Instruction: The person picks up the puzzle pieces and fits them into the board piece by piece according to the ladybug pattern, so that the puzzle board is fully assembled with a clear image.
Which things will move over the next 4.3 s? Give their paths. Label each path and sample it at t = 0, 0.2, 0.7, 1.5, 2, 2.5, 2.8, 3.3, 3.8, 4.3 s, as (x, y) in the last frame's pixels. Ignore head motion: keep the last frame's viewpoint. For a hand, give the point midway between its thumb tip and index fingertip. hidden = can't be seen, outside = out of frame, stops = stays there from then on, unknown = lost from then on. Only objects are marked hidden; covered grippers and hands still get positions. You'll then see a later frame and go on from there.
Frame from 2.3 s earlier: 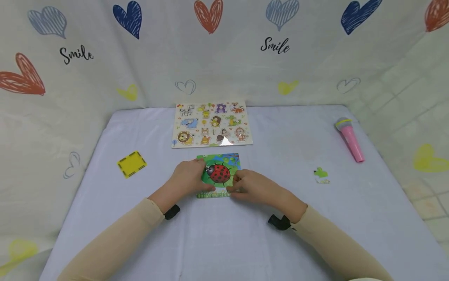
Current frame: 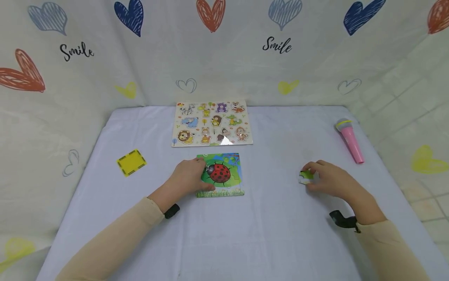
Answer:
green and white puzzle piece: (306, 177) (297, 176) (270, 177) (235, 182) (234, 182) stops
right hand: (313, 180) (305, 180) (277, 180) (241, 188) (239, 189) (242, 185) (241, 186) (240, 186) (243, 190) (245, 193)

